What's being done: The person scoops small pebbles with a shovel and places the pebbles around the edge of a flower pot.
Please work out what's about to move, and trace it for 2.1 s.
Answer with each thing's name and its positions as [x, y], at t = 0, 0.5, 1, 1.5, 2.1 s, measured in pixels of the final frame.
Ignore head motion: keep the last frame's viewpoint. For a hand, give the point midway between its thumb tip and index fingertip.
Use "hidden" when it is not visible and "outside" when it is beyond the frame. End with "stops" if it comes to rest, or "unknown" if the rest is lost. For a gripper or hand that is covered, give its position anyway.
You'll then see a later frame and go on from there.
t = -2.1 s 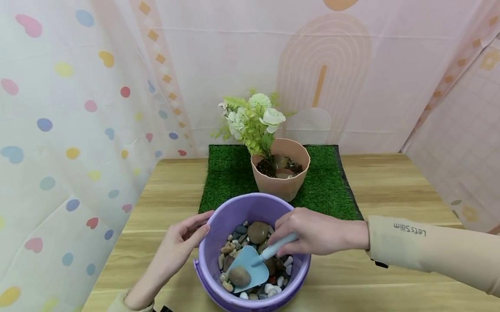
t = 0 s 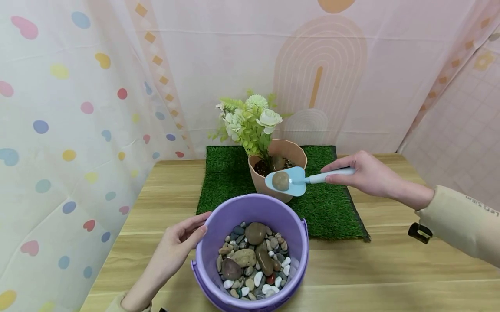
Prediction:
light blue toy shovel: [301, 180] [313, 159] [313, 156] [311, 155] [300, 148]
round tan stone: [280, 180] [295, 157] [295, 156] [296, 158] [278, 166]
right hand: [311, 177] [319, 157] [316, 153] [310, 148] [295, 140]

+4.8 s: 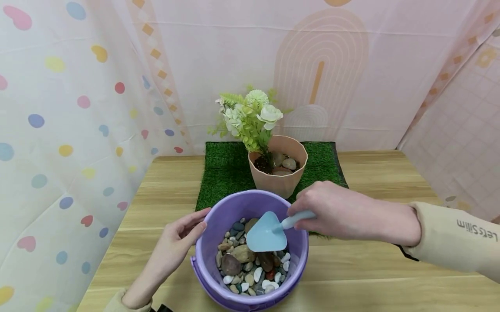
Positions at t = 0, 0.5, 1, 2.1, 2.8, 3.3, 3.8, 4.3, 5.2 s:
light blue toy shovel: [277, 229] [268, 244] [252, 249] [253, 250] [253, 250] [251, 249] [248, 251] [256, 255] [262, 259]
purplish-brown stone: [230, 264] [230, 264] [230, 265] [232, 267] [234, 268] [235, 268] [235, 271] [241, 274] [248, 279]
right hand: [278, 226] [270, 242] [253, 247] [260, 246] [262, 246] [259, 246] [257, 250] [262, 251] [265, 246]

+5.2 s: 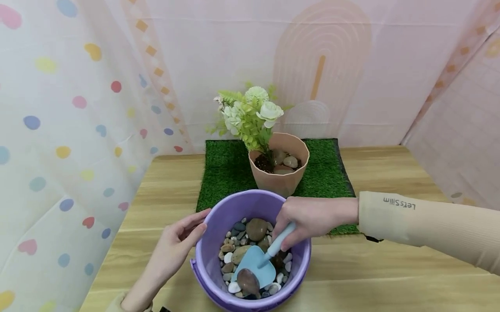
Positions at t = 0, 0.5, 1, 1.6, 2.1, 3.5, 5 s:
light blue toy shovel: [263, 261] [256, 255] [259, 245] [278, 216] [298, 168] [288, 157] [299, 159]
purplish-brown stone: [248, 283] [237, 272] [238, 260] [254, 225] [274, 171] [268, 163] hidden
right hand: [267, 248] [263, 242] [266, 233] [286, 208] [307, 164] [288, 155] [311, 160]

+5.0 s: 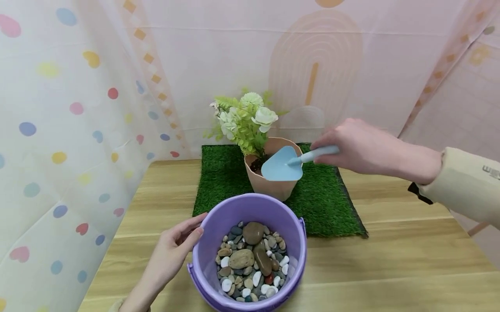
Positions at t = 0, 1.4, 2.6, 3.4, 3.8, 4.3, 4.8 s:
light blue toy shovel: [294, 162] [270, 245] [256, 255] [257, 259] [256, 257] [257, 257] [251, 256]
oblong beige stone: [241, 258] [241, 258] [230, 271] [231, 271] [232, 270] [234, 267] [229, 267]
elongated dark brown stone: [263, 260] [260, 269] [256, 289] [261, 284] stops
right hand: [305, 163] [272, 243] [256, 251] [255, 255] [255, 254] [253, 251] [248, 249]

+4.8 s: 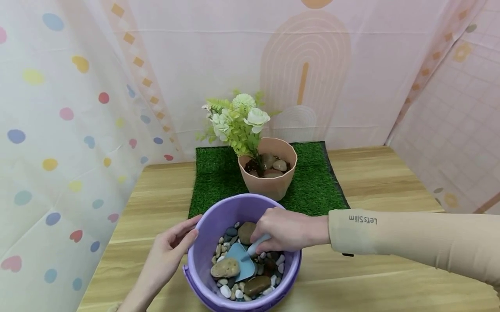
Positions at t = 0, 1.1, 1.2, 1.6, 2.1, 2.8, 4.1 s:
light blue toy shovel: [246, 257] [247, 250] [250, 244] [265, 226] [285, 188] [294, 156] [289, 142]
oblong beige stone: [225, 269] [227, 261] [229, 254] [245, 231] [264, 189] [277, 155] [273, 174]
right hand: [243, 250] [251, 236] [254, 231] [272, 214] [293, 182] [296, 151] [287, 140]

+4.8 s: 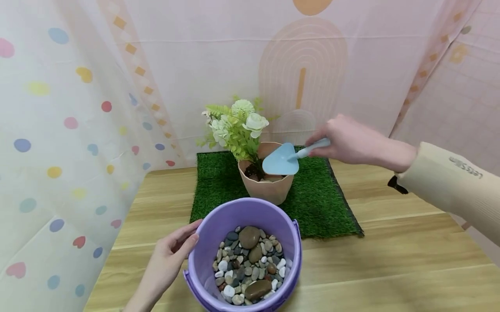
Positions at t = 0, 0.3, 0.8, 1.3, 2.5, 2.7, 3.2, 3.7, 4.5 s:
light blue toy shovel: [292, 157] [287, 181] [278, 216] [271, 232] [263, 245] [262, 246] [254, 252] [250, 260] [243, 257]
large flat brown stone: [249, 237] [249, 237] [249, 237] [249, 237] [241, 261] [240, 262] [236, 269] [231, 272] [224, 274]
right hand: [294, 154] [289, 178] [280, 217] [270, 226] [261, 241] [258, 241] [249, 250] [246, 251] [241, 246]

